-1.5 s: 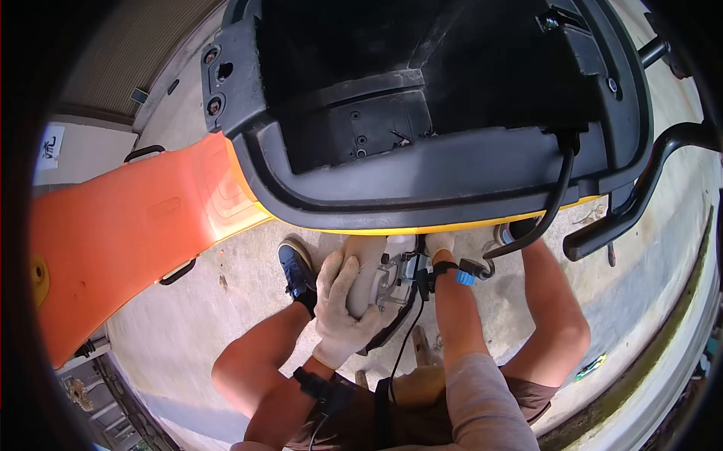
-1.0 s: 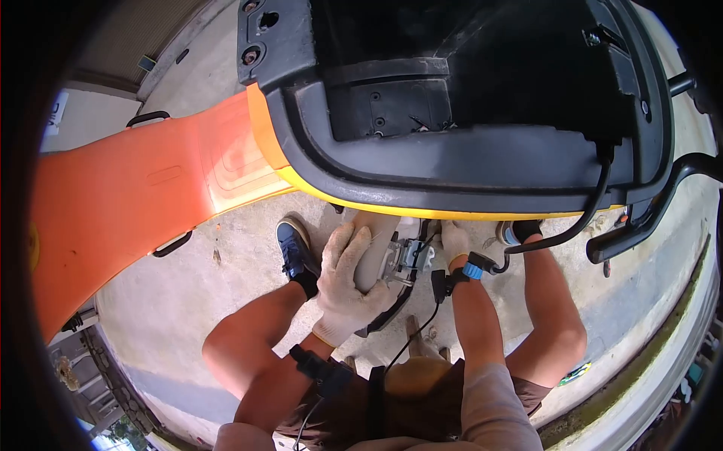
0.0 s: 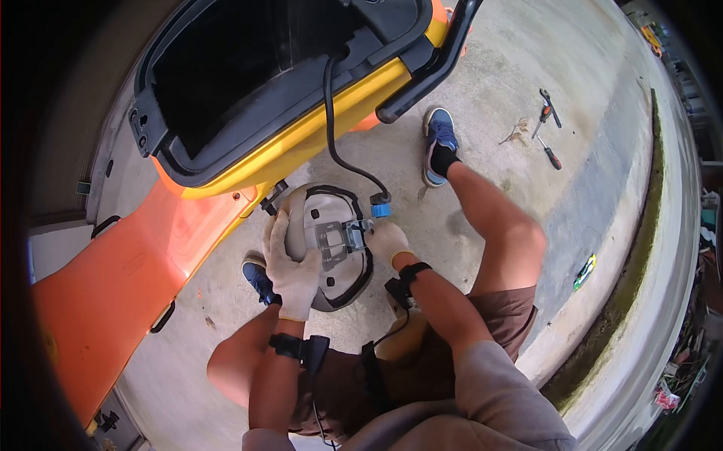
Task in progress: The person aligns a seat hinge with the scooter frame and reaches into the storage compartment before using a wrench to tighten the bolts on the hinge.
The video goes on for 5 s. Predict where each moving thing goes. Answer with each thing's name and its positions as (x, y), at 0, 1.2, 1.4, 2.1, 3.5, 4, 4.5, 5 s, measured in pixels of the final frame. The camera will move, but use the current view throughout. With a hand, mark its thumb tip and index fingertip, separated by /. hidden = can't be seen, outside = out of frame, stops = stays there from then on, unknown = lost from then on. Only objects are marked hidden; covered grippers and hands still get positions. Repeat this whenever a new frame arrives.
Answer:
grey scooter seat with metal hinge: (328, 246) (321, 246) (317, 250) (333, 256) (340, 262) (341, 262) (333, 271) (333, 260)
left hand: (305, 252)/(285, 216) (303, 256)/(281, 219) (306, 262)/(284, 224) (317, 284)/(299, 248) (336, 281)/(300, 258) (346, 280)/(314, 254) (333, 276)/(304, 247) (327, 255)/(296, 230)
right hand: (367, 231)/(373, 235) (347, 186)/(353, 187) (352, 180)/(357, 183) (373, 208)/(371, 205) (360, 202)/(355, 209) (373, 209)/(373, 212) (374, 222)/(371, 227) (363, 219)/(366, 218)

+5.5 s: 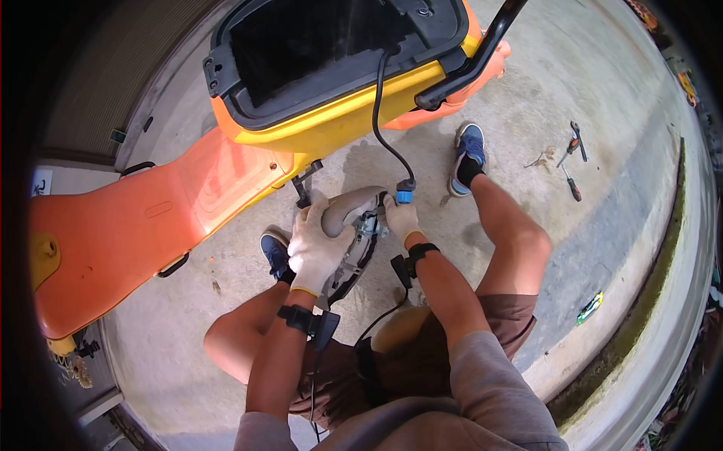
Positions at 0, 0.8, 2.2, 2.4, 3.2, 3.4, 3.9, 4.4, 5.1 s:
left hand: (347, 229)/(323, 201) (324, 239)/(309, 210) (336, 202)/(311, 187) (340, 202)/(315, 187) (337, 206)/(314, 190) (337, 206)/(314, 190) (335, 207)/(313, 191) (341, 204)/(317, 188) (341, 219)/(318, 197)
right hand: (383, 198)/(386, 206) (403, 209)/(400, 217) (364, 232)/(368, 231) (356, 233)/(358, 230) (381, 219)/(376, 220) (380, 233)/(385, 229) (367, 231)/(376, 215) (362, 238)/(375, 216) (363, 201)/(364, 201)

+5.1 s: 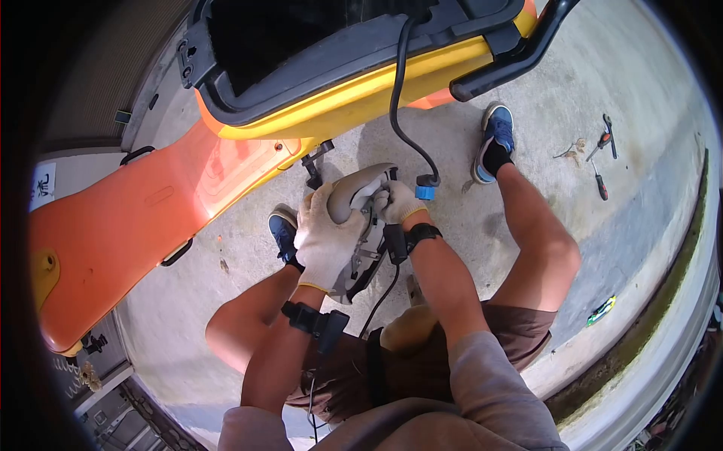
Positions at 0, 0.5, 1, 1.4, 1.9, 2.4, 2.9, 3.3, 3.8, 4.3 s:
right hand: (379, 184)/(380, 185) (398, 215)/(401, 204) (380, 220)/(390, 202) (377, 224)/(390, 200) (379, 218)/(386, 201) (384, 183)/(383, 182) (392, 219)/(398, 216) (383, 214)/(388, 214) (379, 213)/(384, 210) (386, 183)/(385, 186)

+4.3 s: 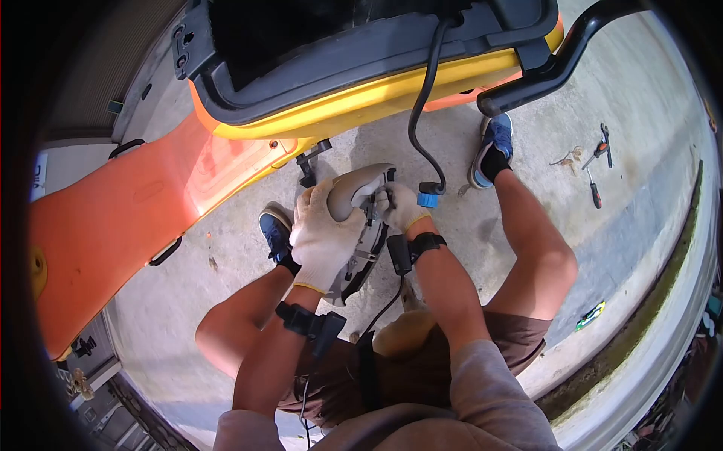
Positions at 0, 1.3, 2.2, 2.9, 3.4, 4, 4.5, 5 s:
right hand: (382, 185)/(382, 188) (377, 219)/(381, 217) (374, 196)/(368, 199) (387, 200)/(380, 204) (385, 218)/(394, 217) (378, 218)/(380, 214) (381, 210)/(383, 211) (381, 234)/(384, 231)

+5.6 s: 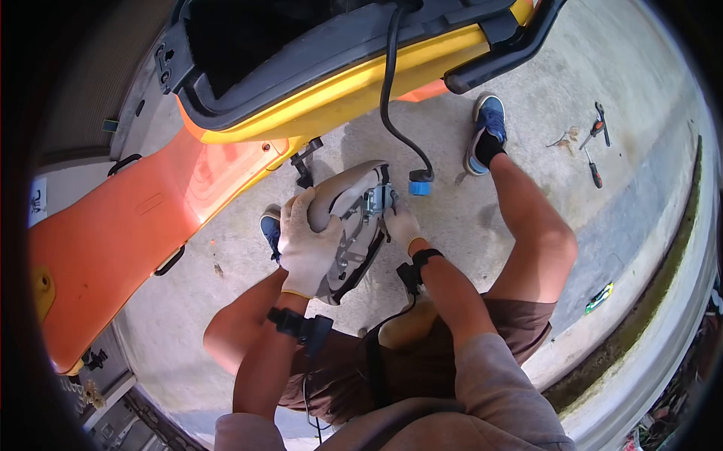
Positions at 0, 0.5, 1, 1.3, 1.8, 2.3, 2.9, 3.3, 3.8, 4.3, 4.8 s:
grey scooter seat with metal hinge: (348, 223) (351, 215) (351, 212) (353, 212) (356, 213) (353, 221) (366, 218) (367, 217) (360, 210) stops
left hand: (332, 218)/(312, 191) (337, 211)/(318, 183) (341, 209)/(320, 182) (347, 208)/(324, 180) (352, 205)/(329, 179) (340, 218)/(321, 193) (363, 224)/(341, 194) (361, 217)/(343, 188) (356, 214)/(338, 185) stops
right hand: (388, 209)/(388, 212) (378, 208)/(383, 199) (374, 208)/(379, 196) (374, 206)/(384, 202) (379, 208)/(382, 218) (373, 209)/(375, 220) (372, 204)/(371, 222) (399, 208)/(401, 208) (379, 206)/(385, 208) (377, 206)/(384, 204) (380, 207)/(385, 214)

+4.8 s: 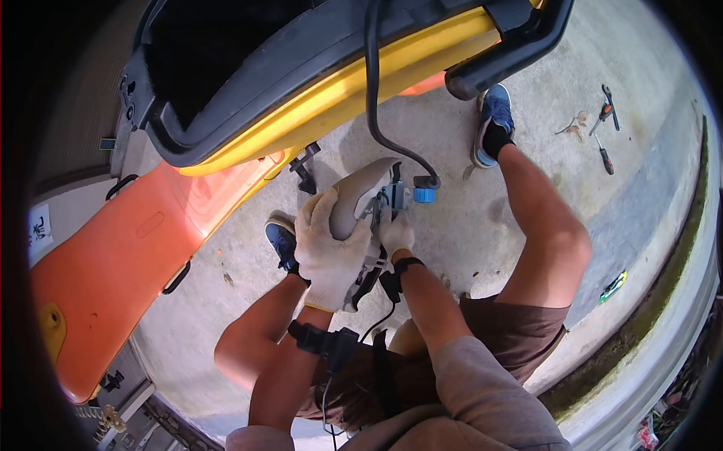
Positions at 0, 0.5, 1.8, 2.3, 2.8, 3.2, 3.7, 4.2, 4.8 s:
grey scooter seat with metal hinge: (361, 221) (362, 217) (355, 218) (352, 225) (359, 223) (362, 227) (363, 236) (366, 222) (340, 263)
left hand: (358, 219)/(335, 194) (357, 214)/(333, 189) (358, 229)/(343, 208) (348, 233)/(334, 215) (358, 226)/(349, 208) (362, 235)/(355, 217) (354, 238)/(342, 223) (356, 228)/(341, 207) (331, 318)/(281, 273)
right hand: (386, 207)/(392, 213) (382, 208)/(393, 217) (382, 206)/(392, 216) (385, 207)/(395, 220) (383, 213)/(386, 222) (378, 220)/(384, 221) (384, 220)/(388, 223) (385, 233)/(377, 241) (343, 247)/(343, 255)

